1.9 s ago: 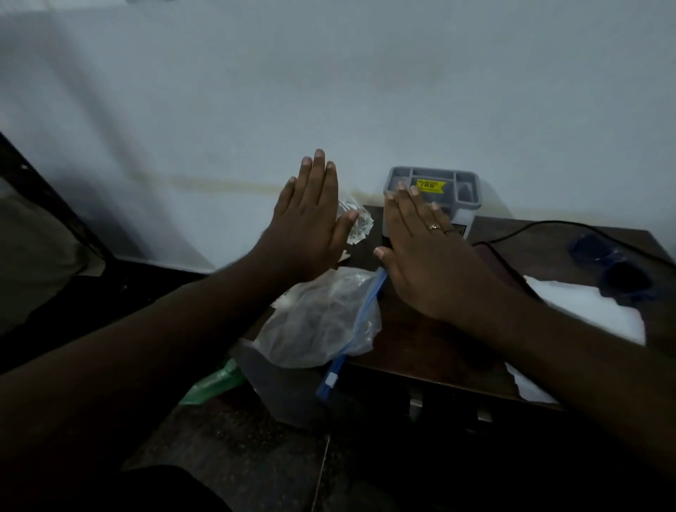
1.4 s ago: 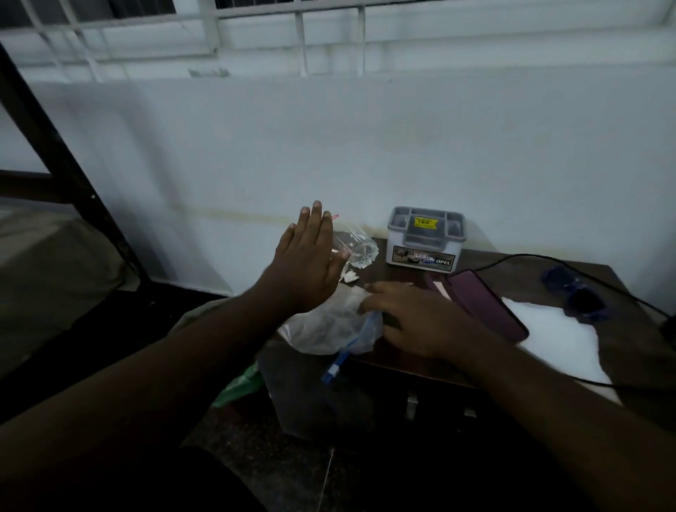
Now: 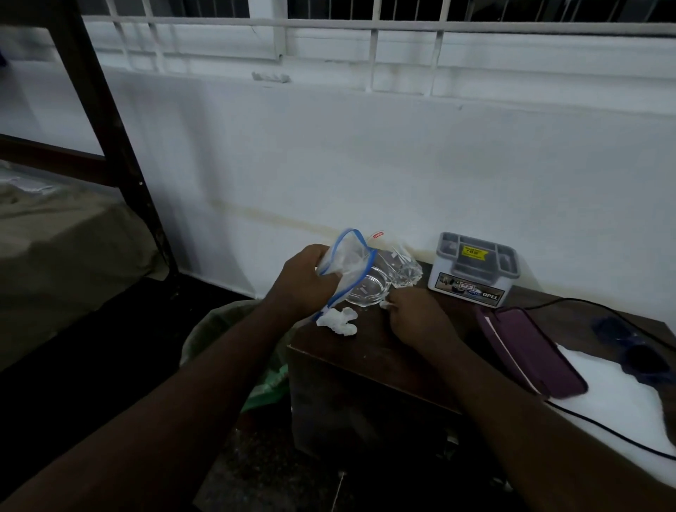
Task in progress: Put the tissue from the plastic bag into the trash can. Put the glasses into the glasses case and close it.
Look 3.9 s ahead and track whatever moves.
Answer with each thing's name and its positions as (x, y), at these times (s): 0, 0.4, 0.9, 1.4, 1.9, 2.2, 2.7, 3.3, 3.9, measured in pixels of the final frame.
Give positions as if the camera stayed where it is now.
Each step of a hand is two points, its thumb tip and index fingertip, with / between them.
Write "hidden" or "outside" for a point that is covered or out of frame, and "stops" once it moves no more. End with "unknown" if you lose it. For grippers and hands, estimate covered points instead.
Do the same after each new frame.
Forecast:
clear zip bag with blue seal: (345, 264) (339, 261) (312, 270) (257, 292) (252, 376) (252, 376) hidden hidden hidden
large crumpled white tissue: (338, 321) (338, 321) (326, 317) (293, 285) (273, 365) (273, 365) hidden hidden hidden
blue sunglasses: (634, 350) (634, 350) (634, 350) (634, 350) (634, 350) (634, 350) (634, 350) (634, 350) (621, 337)
left hand: (334, 268)/(333, 256) (329, 266)/(323, 253) (302, 275)/(295, 274) (268, 278)/(249, 281) (254, 279)/(247, 293) (288, 249)/(282, 272) (474, 287)/(452, 310) (509, 333)/(492, 333) (498, 336)/(495, 337)
right hand: (394, 309)/(395, 318) (377, 318)/(391, 327) (335, 332)/(321, 327) (286, 287)/(281, 282) (255, 291)/(265, 300) (284, 274)/(289, 278) (526, 323)/(524, 311) (555, 352)/(557, 337) (638, 353)/(639, 358)

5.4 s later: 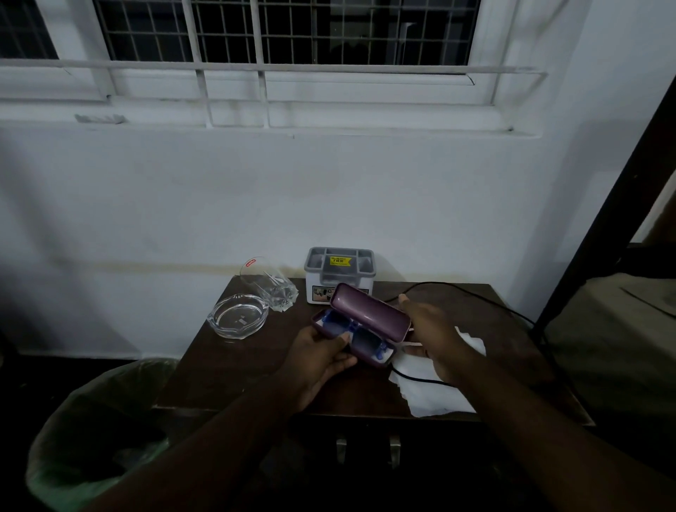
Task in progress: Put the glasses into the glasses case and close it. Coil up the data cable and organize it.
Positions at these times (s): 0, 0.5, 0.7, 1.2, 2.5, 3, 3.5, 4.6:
purple glasses case: (362, 324) (353, 331) (348, 332) (350, 334) (473, 302) (477, 309) stops
black data cable: (449, 284) (449, 284) (449, 284) (449, 284) (449, 284) (427, 283) (443, 283) (379, 255)
left hand: (349, 337)/(344, 328) (332, 322)/(344, 326) (346, 324)/(349, 328) (349, 326)/(348, 330) (375, 344)/(375, 329) (374, 341)/(380, 341) (373, 334)/(374, 338) (324, 328)/(324, 320)
right hand: (399, 296)/(388, 313) (365, 339)/(369, 323) (362, 344)/(365, 322) (361, 347)/(365, 328) (458, 320)/(486, 313) (519, 307)/(534, 309) (536, 293)/(529, 296) (436, 300)/(432, 296)

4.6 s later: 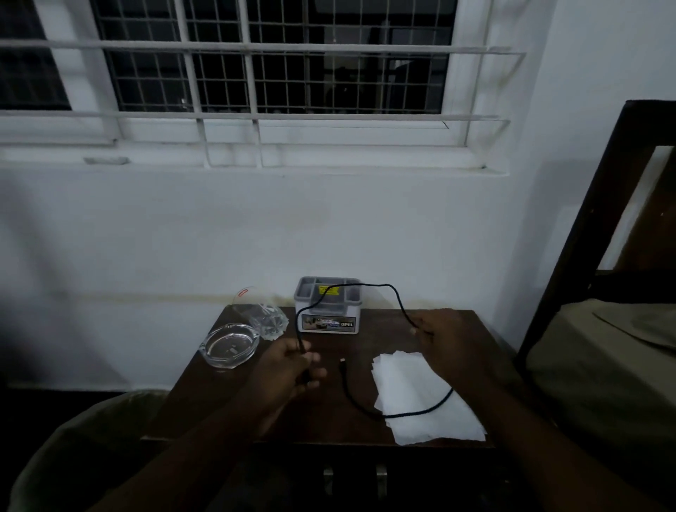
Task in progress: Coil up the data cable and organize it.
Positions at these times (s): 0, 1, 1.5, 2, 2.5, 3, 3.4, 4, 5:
black data cable: (364, 285) (306, 347) (310, 334) (323, 303) (292, 314) (286, 295) (277, 297) (291, 291) (297, 274)
left hand: (311, 356)/(311, 348) (284, 296)/(298, 293) (316, 330)/(325, 334) (315, 294)/(323, 307) (287, 278)/(302, 281) (303, 324)/(300, 317) (266, 293)/(269, 296) (233, 290)/(242, 292) (268, 255)/(267, 269)
right hand: (418, 327)/(414, 324) (328, 353)/(319, 353) (339, 325)/(329, 326) (362, 306)/(351, 294) (314, 344)/(306, 338) (326, 323)/(311, 319) (372, 270)/(344, 288) (401, 282)/(409, 261) (424, 304)/(421, 298)

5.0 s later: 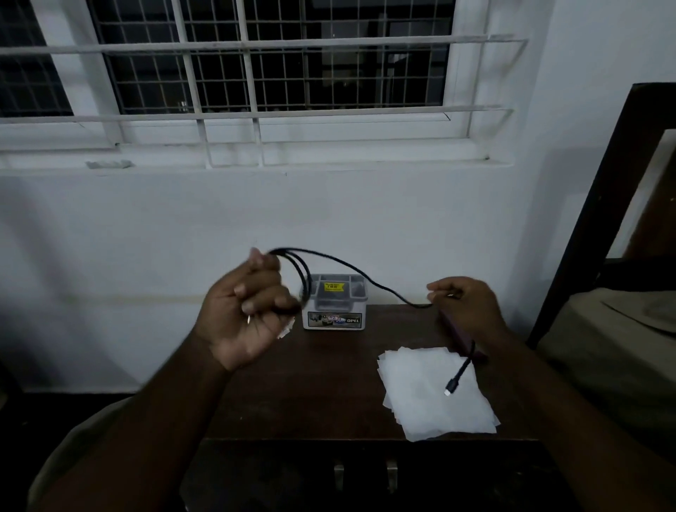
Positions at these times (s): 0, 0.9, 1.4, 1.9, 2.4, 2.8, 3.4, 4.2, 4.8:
black data cable: (301, 268) (336, 337) (301, 317) (354, 340) (342, 330) (342, 331) (338, 331) (322, 327) (342, 337)
left hand: (271, 253)/(271, 266) (334, 333)/(333, 361) (297, 285)/(312, 294) (339, 305)/(345, 334) (323, 296)/(330, 321) (334, 300)/(339, 320) (333, 301)/(346, 320) (320, 300)/(323, 316) (326, 307)/(337, 321)
right hand: (429, 297)/(426, 292) (408, 270)/(401, 276) (332, 373)/(327, 370) (367, 307)/(356, 300) (355, 322)/(337, 326) (346, 335)/(336, 310) (338, 354)/(353, 334) (353, 307)/(343, 327) (358, 328)/(347, 324)

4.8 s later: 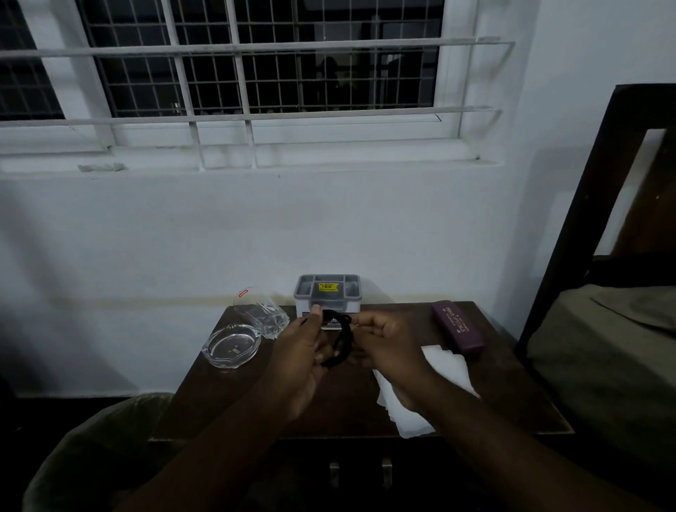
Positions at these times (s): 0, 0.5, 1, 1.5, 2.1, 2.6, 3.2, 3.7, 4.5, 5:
black data cable: (335, 337) (328, 334) (321, 332) (350, 349) (343, 339) (345, 331) (331, 330) (339, 337) (339, 333) (335, 329)
left hand: (319, 307)/(330, 321) (308, 305)/(325, 326) (301, 305)/(317, 324) (339, 314)/(351, 339) (329, 311)/(343, 330) (333, 304)/(347, 319) (327, 305)/(338, 312) (328, 312)/(340, 321) (326, 308)/(340, 320) (317, 302)/(339, 318)
right hand: (351, 328)/(340, 324) (346, 319)/(334, 317) (346, 333)/(334, 318) (352, 330)/(344, 325) (345, 350)/(344, 324) (352, 340)/(356, 310) (340, 352)/(332, 315) (328, 365)/(334, 318) (330, 364)/(329, 357) (337, 345)/(334, 337)

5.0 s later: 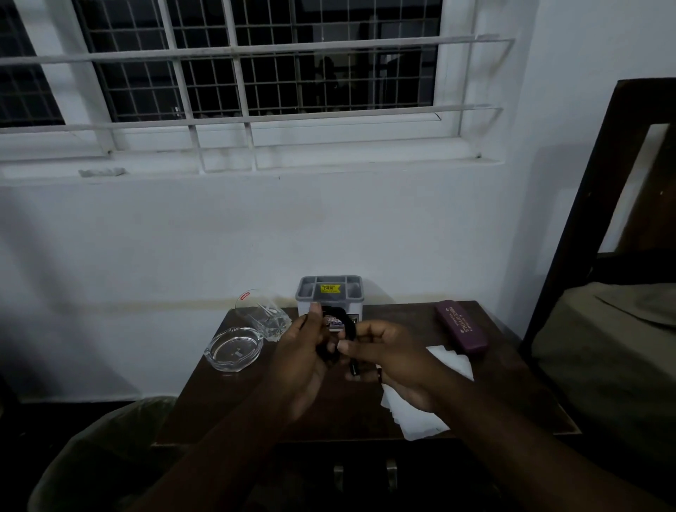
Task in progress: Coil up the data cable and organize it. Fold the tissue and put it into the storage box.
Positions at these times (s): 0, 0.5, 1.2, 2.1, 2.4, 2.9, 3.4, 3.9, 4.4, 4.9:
black data cable: (337, 331) (349, 324) (407, 311) (400, 318) stops
storage box with grey lid: (330, 297) (330, 297) (330, 297) (334, 299) (334, 305) (336, 326) (334, 336) stops
flat white tissue sheets: (425, 406) (425, 406) (425, 406) (425, 406) (425, 406) (425, 406) (425, 406) (439, 387) stops
left hand: (319, 304)/(341, 320) (333, 335)/(337, 331) (397, 325)/(401, 318) (345, 295)/(346, 288) (330, 311)/(334, 306) (332, 335)/(335, 330) (407, 385)/(392, 368) (416, 395)/(412, 369) stops
right hand: (339, 347)/(337, 339) (359, 335)/(363, 328) (423, 320)/(423, 320) (417, 313)/(424, 310) (419, 320)/(432, 328) (405, 331)/(412, 321) (450, 347)/(440, 342) (431, 354)/(427, 332) (428, 356)/(428, 340) (422, 354)/(419, 339)

